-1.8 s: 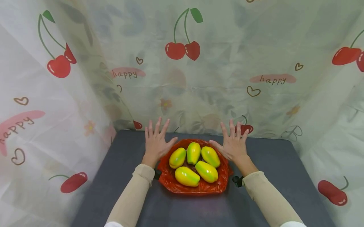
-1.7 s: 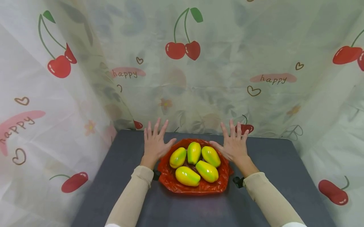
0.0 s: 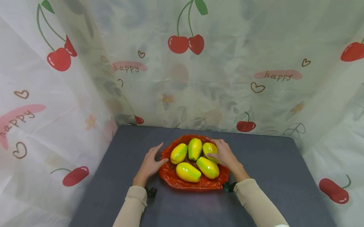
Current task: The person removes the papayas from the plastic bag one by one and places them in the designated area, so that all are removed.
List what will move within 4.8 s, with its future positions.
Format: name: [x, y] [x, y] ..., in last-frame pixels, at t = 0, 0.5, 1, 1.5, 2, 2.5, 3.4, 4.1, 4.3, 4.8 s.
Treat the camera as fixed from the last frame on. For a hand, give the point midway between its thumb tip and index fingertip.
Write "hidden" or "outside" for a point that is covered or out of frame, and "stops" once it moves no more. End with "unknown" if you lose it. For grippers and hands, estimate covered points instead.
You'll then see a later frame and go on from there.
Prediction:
yellow-green papaya: [211, 151] [211, 151] [210, 151] [210, 151] [212, 150] [217, 149] [233, 145] [242, 146] [243, 147] [244, 149]
left hand: [166, 149] [165, 152] [166, 155] stops
right hand: [208, 146] [207, 148] [208, 149] [208, 148] [211, 146] [216, 144] [233, 141] [241, 141] stops

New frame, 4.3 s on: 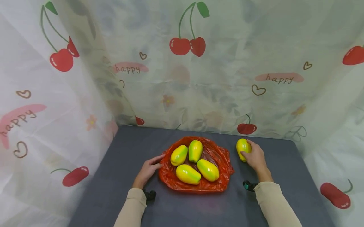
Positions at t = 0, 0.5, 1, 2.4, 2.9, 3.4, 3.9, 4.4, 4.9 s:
right hand: [242, 144] [243, 145] [241, 144] [214, 150] [207, 158] [202, 164] [203, 166] stops

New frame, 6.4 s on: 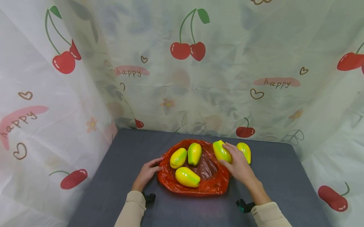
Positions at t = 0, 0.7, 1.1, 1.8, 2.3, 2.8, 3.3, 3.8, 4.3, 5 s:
yellow-green papaya: [222, 153] [237, 146] [249, 144] [260, 150] [260, 157] stops
right hand: [220, 152] [235, 145] [246, 142] [258, 147] [257, 154] [256, 154] [254, 146] [239, 142] [217, 146] [193, 161]

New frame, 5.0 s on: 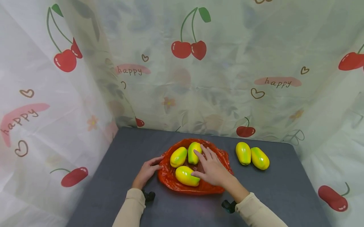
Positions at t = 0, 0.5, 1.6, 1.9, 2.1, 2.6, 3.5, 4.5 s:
yellow-green papaya: [187, 176] [187, 176] [185, 176] [187, 175] [190, 173] [199, 169] [220, 166] [243, 172]
right hand: [193, 160] [185, 166] [185, 173] [187, 172] [190, 170] [198, 166] [218, 163] [242, 169]

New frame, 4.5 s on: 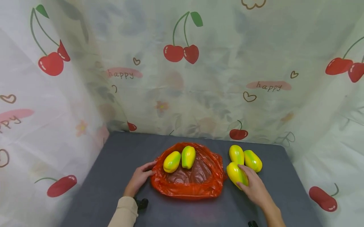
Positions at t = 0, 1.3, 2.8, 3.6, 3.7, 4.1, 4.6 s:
yellow-green papaya: [237, 175] [240, 181] stops
right hand: [236, 172] [239, 177] [231, 164] [214, 160] [211, 160] [201, 162] [190, 160]

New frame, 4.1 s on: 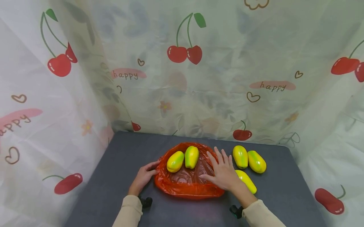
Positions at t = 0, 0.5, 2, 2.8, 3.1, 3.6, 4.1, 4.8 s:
yellow-green papaya: [192, 157] [192, 157] [191, 157] [192, 157] [193, 157] [194, 157] [203, 157] [218, 156]
right hand: [204, 162] [193, 160] [188, 156] [189, 158] [190, 156] [191, 155] [199, 157] [213, 155]

